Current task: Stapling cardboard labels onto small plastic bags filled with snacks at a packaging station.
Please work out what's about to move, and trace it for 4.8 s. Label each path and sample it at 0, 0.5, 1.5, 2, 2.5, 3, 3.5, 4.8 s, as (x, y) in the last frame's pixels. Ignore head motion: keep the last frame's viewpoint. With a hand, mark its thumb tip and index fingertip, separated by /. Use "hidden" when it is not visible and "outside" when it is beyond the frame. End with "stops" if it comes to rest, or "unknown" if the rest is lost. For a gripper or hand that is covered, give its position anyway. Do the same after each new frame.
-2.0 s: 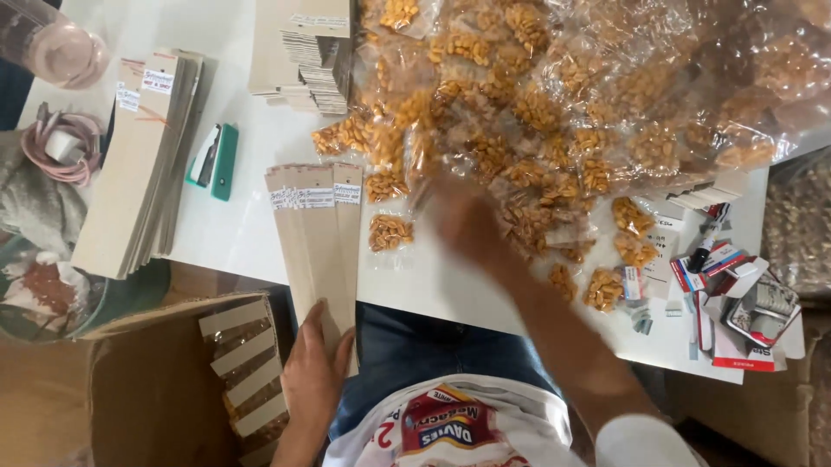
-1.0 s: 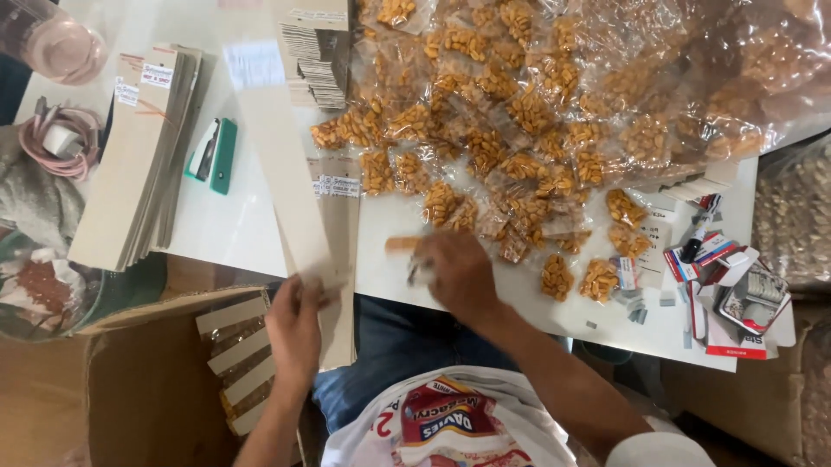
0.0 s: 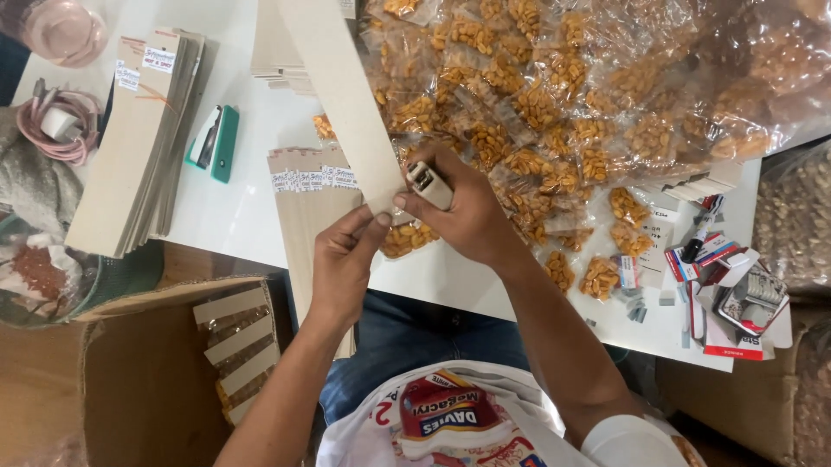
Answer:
beige stapler: (430, 184) (432, 176) (452, 137) (460, 179) (472, 209) (425, 150) (420, 165) (454, 169)
labelled cardboard strip: (348, 91) (351, 87) (359, 90) (379, 120) (341, 97) (362, 100) (334, 102) (355, 139)
small snack bag: (408, 236) (414, 241) (404, 226) (422, 243) (391, 233) hidden hidden hidden
small snack bag: hidden hidden hidden hidden (450, 257) (401, 229) (386, 243) hidden
left hand: (393, 216)/(401, 194) (397, 215)/(404, 201) (392, 199)/(398, 194) (399, 233)/(392, 215) (376, 208)/(385, 209) (376, 206)/(388, 213) (359, 218)/(368, 213) (382, 219)/(391, 225)
right hand: (399, 200)/(409, 175) (400, 184)/(403, 169) (427, 130)/(415, 135) (428, 187)/(433, 176) (437, 231)/(439, 219) (387, 156)/(398, 156) (407, 182)/(428, 139) (423, 171)/(446, 162)

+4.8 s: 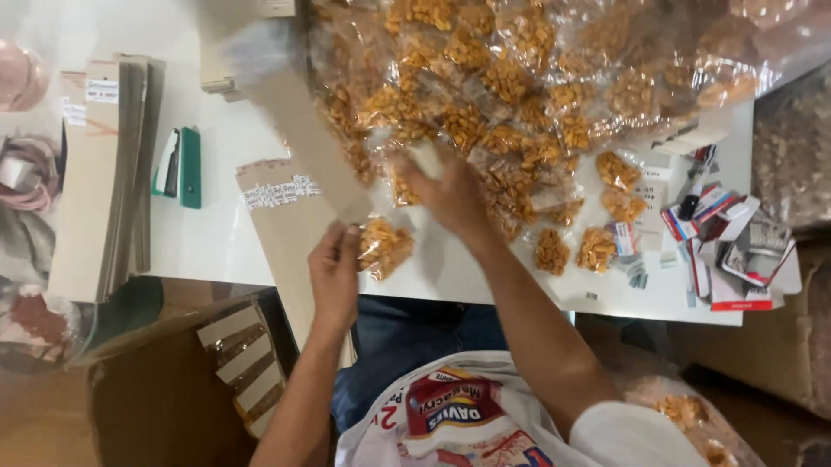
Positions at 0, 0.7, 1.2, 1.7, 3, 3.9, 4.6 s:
beige stapler: (421, 158) (377, 180) (393, 133) (456, 196) (459, 165) (519, 152) (418, 137)
labelled cardboard strip: (312, 143) (332, 133) (328, 138) (356, 152) (403, 158) (366, 156) (380, 162)
small snack bag: hidden hidden hidden hidden hidden (450, 198) (401, 220)
left hand: (355, 222)/(365, 226) (323, 209)/(362, 213) (356, 212)/(364, 233) (383, 214)/(388, 215) (398, 218)/(415, 223) (371, 203)/(367, 193) (376, 196)/(377, 236)
right hand: (388, 167)/(412, 152) (361, 202)/(367, 165) (366, 124)/(363, 144) (456, 214)/(465, 175) (431, 172)/(447, 169) (473, 173)/(470, 171) (404, 114)/(385, 136)

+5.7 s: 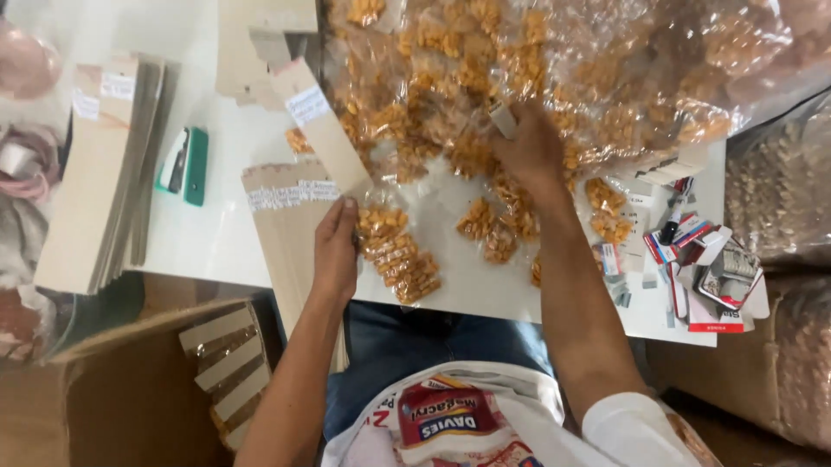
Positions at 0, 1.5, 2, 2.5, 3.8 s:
beige stapler: (503, 119) (446, 121) (461, 113) (413, 153) (466, 258)
labelled cardboard strip: (352, 179) (366, 182) (360, 187) (381, 188) (344, 198)
left hand: (351, 200)/(350, 193) (365, 198)/(362, 193) (353, 198)/(349, 189) (377, 185)/(391, 194) (314, 184)/(328, 193)
right hand: (488, 135)/(500, 121) (436, 136)/(455, 112) (463, 125)/(473, 99) (389, 170)/(399, 158) (442, 291)/(435, 257)

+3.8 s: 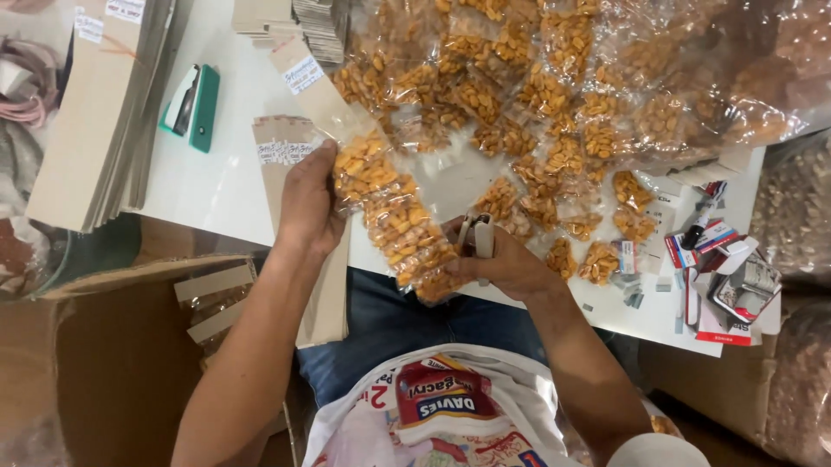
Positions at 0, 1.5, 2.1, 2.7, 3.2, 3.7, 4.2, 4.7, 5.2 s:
beige stapler: (480, 240) (444, 119) (463, 83) (533, 62) (436, 88) (434, 76) (442, 91) (432, 189) (429, 196)
labelled cardboard strip: (361, 162) (405, 157) (427, 166) (387, 166) (410, 171) (405, 175) (418, 192) (3, 392) (262, 437)
small snack bag: hidden hidden hidden (438, 95) (413, 157) (404, 158) (418, 185) (28, 391) hidden
left hand: (332, 143)/(345, 154) (356, 126)/(376, 135) (406, 164)/(414, 193) (360, 138)/(363, 135) (391, 133)/(403, 117) (386, 126)/(406, 142) (395, 162)/(381, 198) outside (313, 427)/(321, 431)
right hand: (452, 271)/(448, 235) (421, 134)/(428, 122) (450, 55)/(421, 88) (486, 80)/(492, 78) (419, 104)/(420, 82) (405, 96)/(412, 80) (451, 40)/(420, 64) (417, 179)/(420, 200) (408, 179)/(420, 184)

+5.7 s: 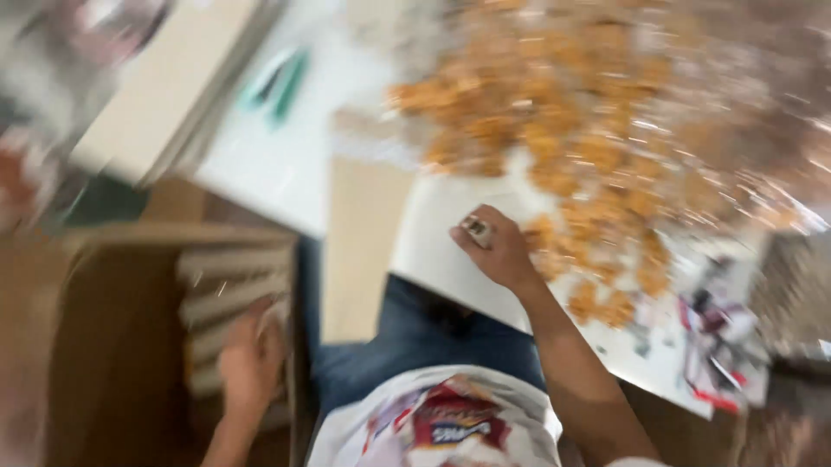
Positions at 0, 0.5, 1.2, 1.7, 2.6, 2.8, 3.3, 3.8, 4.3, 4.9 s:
beige stapler: (476, 231) (686, 80) (571, 93) (519, 148) (466, 282) (463, 277) (458, 280) (511, 215) (563, 184) (561, 120)
labelled cardboard strip: hidden hidden hidden hidden (383, 222) (385, 230) (345, 189) (475, 76) (499, 69) (482, 68)
small snack bag: hidden hidden hidden hidden (456, 235) (456, 235) (443, 240) (460, 244) (503, 226) (479, 214)
left hand: (270, 327)/(269, 302) (438, 207)/(425, 166) (450, 189)/(429, 142) (429, 211)/(423, 159) (396, 317)/(364, 283) (397, 317)/(362, 293) (343, 298)/(326, 300) (431, 195)/(467, 202) (504, 191)/(506, 176) (473, 194)/(460, 156)
right hand: (455, 229)/(468, 237) (675, 96)/(724, 30) (559, 99)/(569, 65) (512, 160)/(520, 137) (465, 253)/(465, 245) (469, 249)/(466, 243) (473, 274)/(464, 259) (488, 231)/(502, 205) (532, 197)/(544, 168) (573, 105)/(527, 137)

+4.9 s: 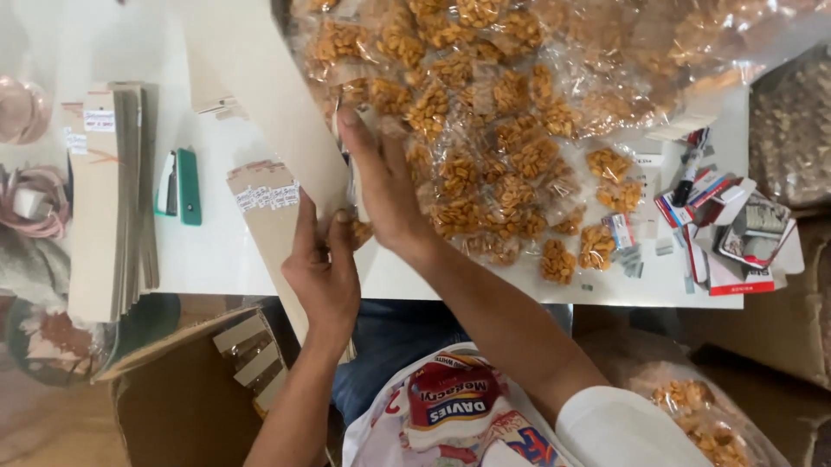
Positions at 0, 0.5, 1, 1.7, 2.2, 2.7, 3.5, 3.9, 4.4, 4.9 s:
beige stapler: (348, 136) (435, 154) (397, 163) (376, 135) (422, 173) (346, 183) (382, 170) (338, 188) (359, 166) (395, 168)
labelled cardboard strip: (279, 104) (249, 113) (291, 104) (323, 109) (237, 142) (277, 153) (261, 161) (283, 156) (330, 159) (302, 163)
small snack bag: hidden hidden (344, 214) (344, 236) (344, 250) hidden hidden hidden hidden hidden
left hand: (338, 221)/(307, 192) (320, 224)/(334, 232) (308, 199)/(346, 212) (364, 217)/(379, 232) (315, 227)/(322, 221) (321, 229)/(340, 236) (316, 231)/(312, 222) (324, 227)/(340, 234) (356, 232)/(370, 248) (326, 218)/(329, 208)
right hand: (336, 125)/(333, 162) (444, 171)/(447, 131) (374, 195)/(381, 187) (350, 123)/(338, 134) (415, 178)/(410, 159) (325, 211)/(327, 177) (363, 204)/(366, 197) (323, 212)/(329, 175) (327, 146)/(324, 128) (361, 173)/(362, 164)

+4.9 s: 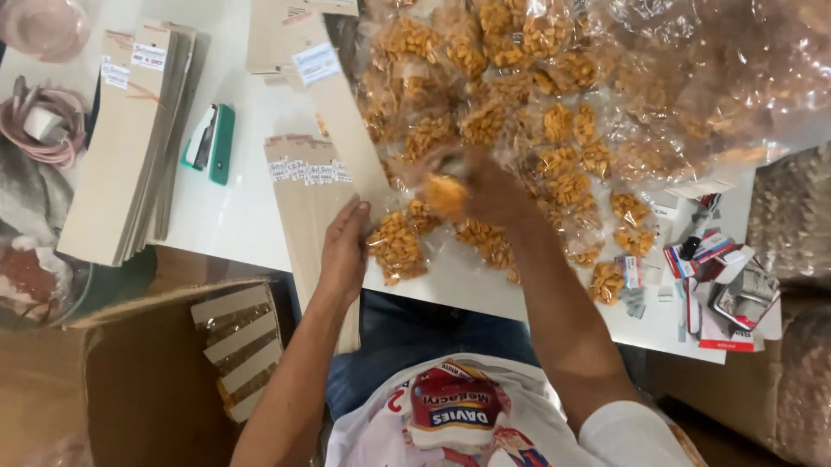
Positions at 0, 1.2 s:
beige stapler: (451, 166) (538, 144)
labelled cardboard strip: (353, 143) (389, 161)
small snack bag: (444, 193) (412, 229)
left hand: (368, 201)/(365, 194) (389, 200)/(389, 190)
right hand: (417, 164)/(419, 156) (496, 140)/(495, 150)

